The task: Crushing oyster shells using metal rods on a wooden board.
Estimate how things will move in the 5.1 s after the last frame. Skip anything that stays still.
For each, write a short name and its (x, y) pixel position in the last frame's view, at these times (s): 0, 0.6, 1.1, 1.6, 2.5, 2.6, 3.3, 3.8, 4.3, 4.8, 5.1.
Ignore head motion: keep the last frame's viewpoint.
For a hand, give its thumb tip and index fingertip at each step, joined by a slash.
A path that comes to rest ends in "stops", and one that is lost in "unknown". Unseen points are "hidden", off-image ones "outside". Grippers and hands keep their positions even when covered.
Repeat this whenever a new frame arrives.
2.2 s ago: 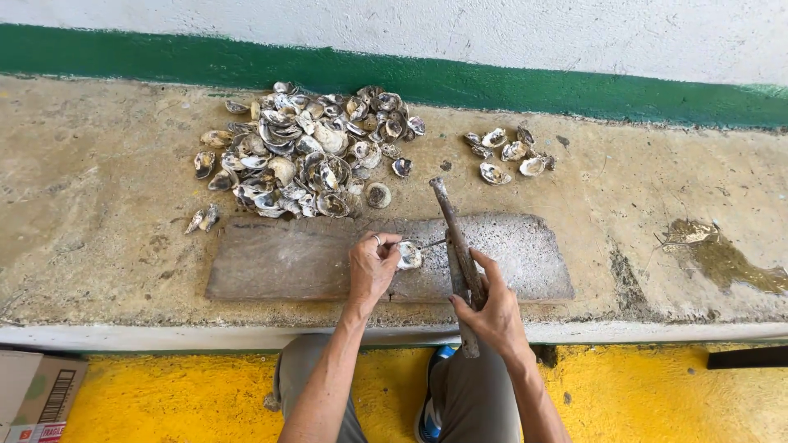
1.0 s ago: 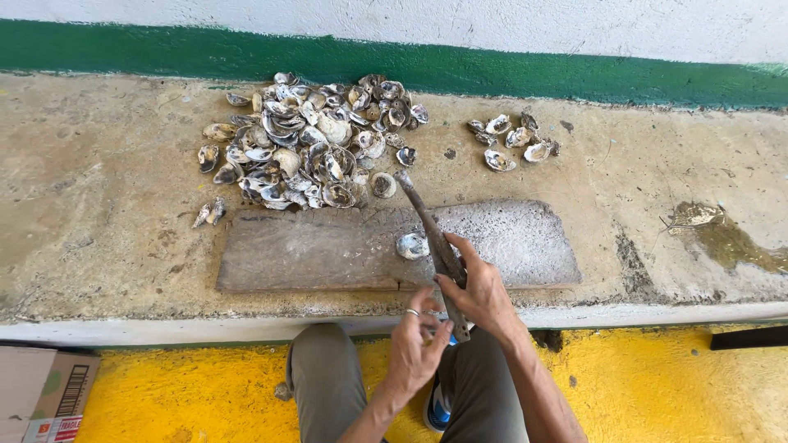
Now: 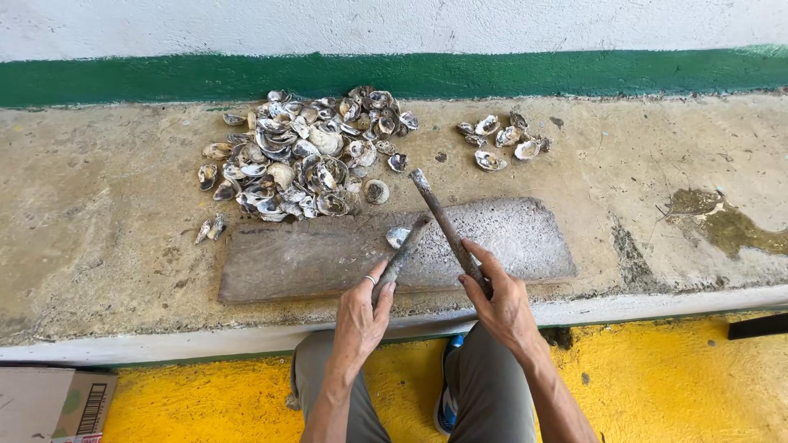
long dark metal rod: (448, 230) (450, 233) (486, 190) (484, 187) (474, 194) (444, 229) (483, 191) (478, 186) (439, 231) (476, 186) (441, 217)
right hand: (462, 279)/(468, 240) (475, 278)/(474, 239) (506, 257)/(514, 211) (505, 256)/(507, 212) (502, 253)/(506, 212) (479, 268)/(469, 233) (504, 251)/(507, 209) (499, 254)/(499, 213) (470, 276)/(457, 236) (503, 248)/(510, 207) (473, 268)/(466, 229)

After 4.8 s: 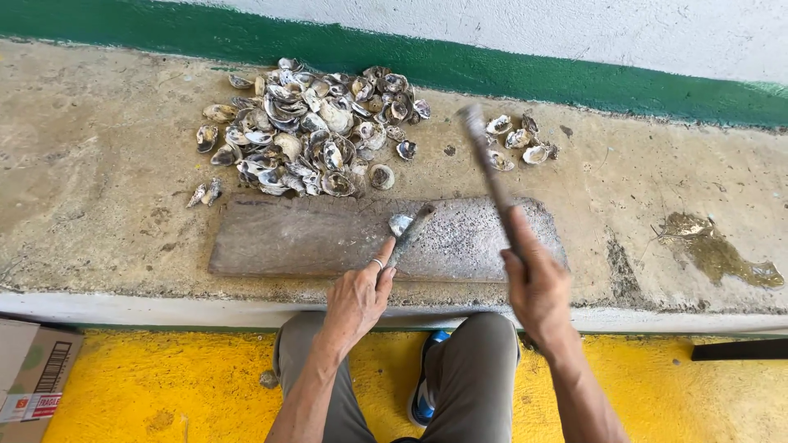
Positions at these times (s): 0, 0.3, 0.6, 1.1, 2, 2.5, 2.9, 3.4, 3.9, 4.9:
long dark metal rod: (496, 187) (456, 214) (462, 206) (452, 224) (451, 220) (450, 227) (449, 224) (447, 221) (454, 219) (450, 228)
right hand: (513, 252)/(528, 212) (480, 267)/(480, 228) (489, 258)/(495, 219) (473, 271)/(475, 232) (479, 263)/(482, 228) (473, 273)/(469, 235) (471, 268)/(468, 229) (467, 271)/(463, 235) stops

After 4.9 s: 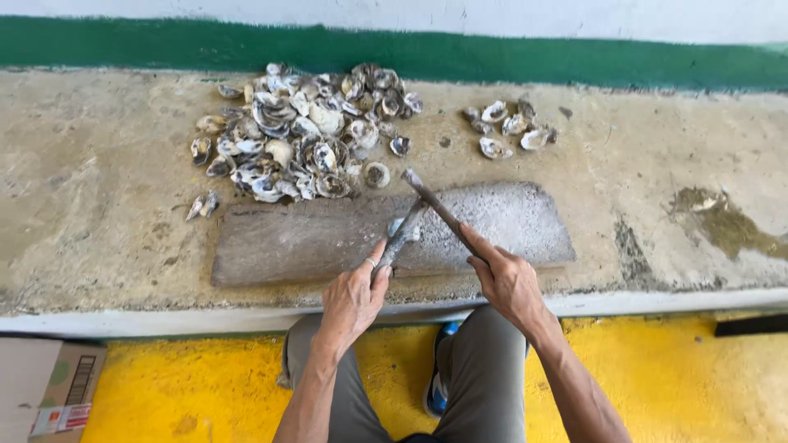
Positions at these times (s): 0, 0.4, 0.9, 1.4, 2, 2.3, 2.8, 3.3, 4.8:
long dark metal rod: (447, 217) (450, 218) (480, 183) (457, 208) (444, 216) (456, 189) (442, 193) (435, 214) (440, 224)
short gray rod with a nail: (393, 245) (399, 230) (405, 226) (402, 226) (402, 233) (399, 229) (398, 233) (402, 235) (426, 273)
left hand: (387, 268)/(379, 239) (393, 252)/(386, 217) (399, 252)/(393, 217) (396, 252)/(389, 216) (396, 254)/(388, 217) (395, 255)/(386, 218) (395, 258)/(386, 221) (401, 258)/(389, 219) (411, 233)/(401, 227)
right hand: (471, 262)/(463, 225) (470, 262)/(478, 238) (493, 234)/(498, 192) (476, 247)/(469, 209) (463, 245)/(456, 207) (471, 243)/(468, 201) (461, 244)/(454, 200) (451, 251)/(454, 218) (423, 271)/(444, 233)

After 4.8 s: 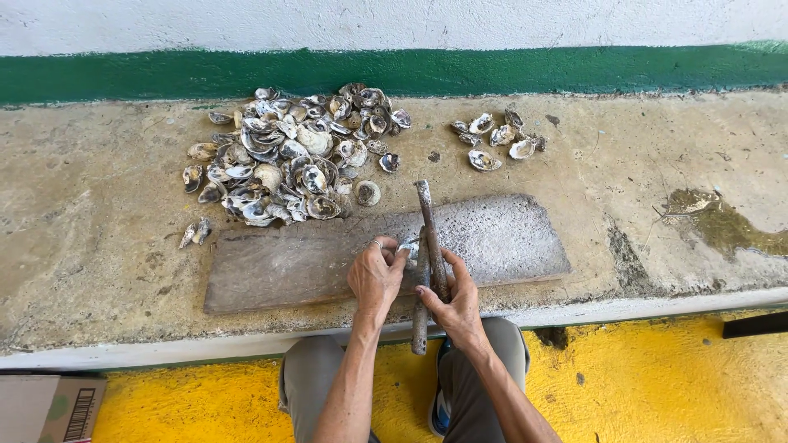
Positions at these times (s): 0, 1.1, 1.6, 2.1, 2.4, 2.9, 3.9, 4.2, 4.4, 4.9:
long dark metal rod: (433, 242) (475, 240) (479, 238) (480, 239) (478, 236) (474, 234) (474, 234) (456, 240) (433, 241) (418, 241)
short gray rod with a nail: (421, 293) (462, 276) (463, 279) (460, 280) (457, 278) (454, 278) (454, 278) (448, 289) (436, 290) (424, 294)
white and gray oyster shell: (409, 252) (397, 255) (401, 245) (491, 153) (525, 148) stops
round cream oyster shell: (367, 193) (367, 193) (367, 193) (367, 193) (368, 192) (370, 190) (415, 238) (412, 238) (408, 239) (404, 245)
left hand: (405, 252)/(395, 247) (389, 246)/(387, 249) (394, 240)/(391, 237) (463, 155)/(451, 130) (398, 193)/(395, 170) (373, 197)/(369, 184) (404, 228)/(404, 226) (399, 233)/(398, 231) (401, 233)/(398, 231) (395, 271)/(392, 260)
right hand: (418, 291)/(437, 252) (467, 269)/(474, 244) (460, 270)/(469, 251) (458, 272)/(468, 254) (456, 272)/(466, 253) (452, 271)/(461, 255) (453, 273)/(464, 254) (447, 283)/(457, 256) (429, 288)/(440, 257) (414, 291)/(432, 252)

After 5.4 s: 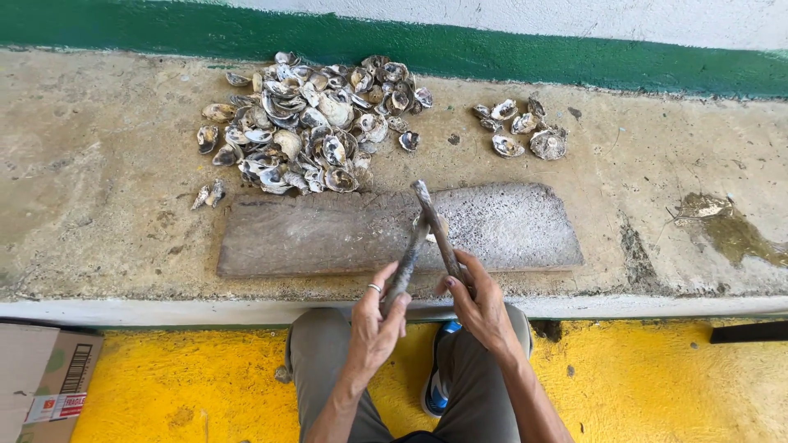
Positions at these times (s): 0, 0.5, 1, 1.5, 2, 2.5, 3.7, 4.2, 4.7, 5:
long dark metal rod: (440, 236) (456, 288) (482, 275) (470, 215) (456, 227) (470, 207) (463, 222) (463, 223) (468, 222) (469, 213)
short gray rod with a nail: (405, 266) (396, 255) (417, 253) (414, 246) stops
round cream oyster shell: (432, 230) (434, 225) (448, 217) stops
left hand: (405, 297)/(393, 266) (391, 287)/(385, 253) (411, 282)/(404, 245) (405, 274)/(402, 237) stops
right hand: (450, 279)/(452, 250) (474, 328)/(473, 300) (495, 316)/(494, 285) (490, 267)/(496, 226) (479, 268)/(477, 229) (497, 267)/(501, 224) (486, 271)/(483, 228) (489, 268)/(486, 230) (492, 271)/(487, 234) (501, 266)/(503, 230)

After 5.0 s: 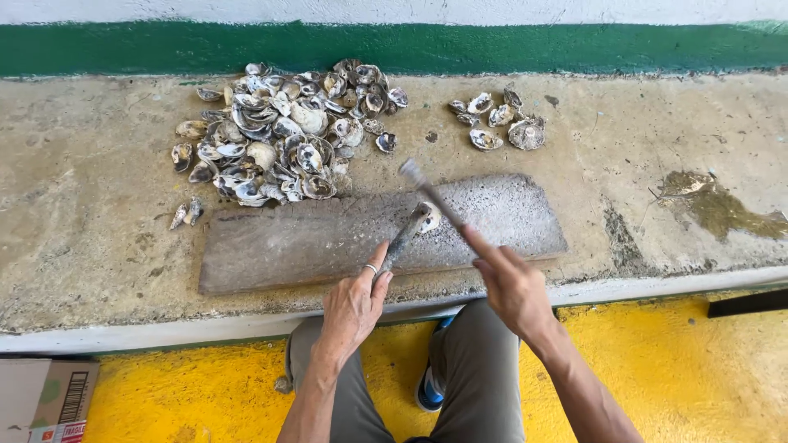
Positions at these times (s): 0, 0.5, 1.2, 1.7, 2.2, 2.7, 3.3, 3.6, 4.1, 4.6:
long dark metal rod: (446, 210) (447, 214) (458, 194) (438, 225) (433, 234) (443, 219) (444, 207) (437, 207) (434, 217) (450, 196)
right hand: (482, 262)/(480, 226) (478, 267)/(470, 230) (490, 253)/(491, 217) (467, 269)/(459, 234) (460, 277)/(449, 247) (471, 265)/(460, 232) (483, 257)/(479, 225) (470, 265)/(461, 225) (465, 258)/(454, 223) (484, 250)/(484, 217)

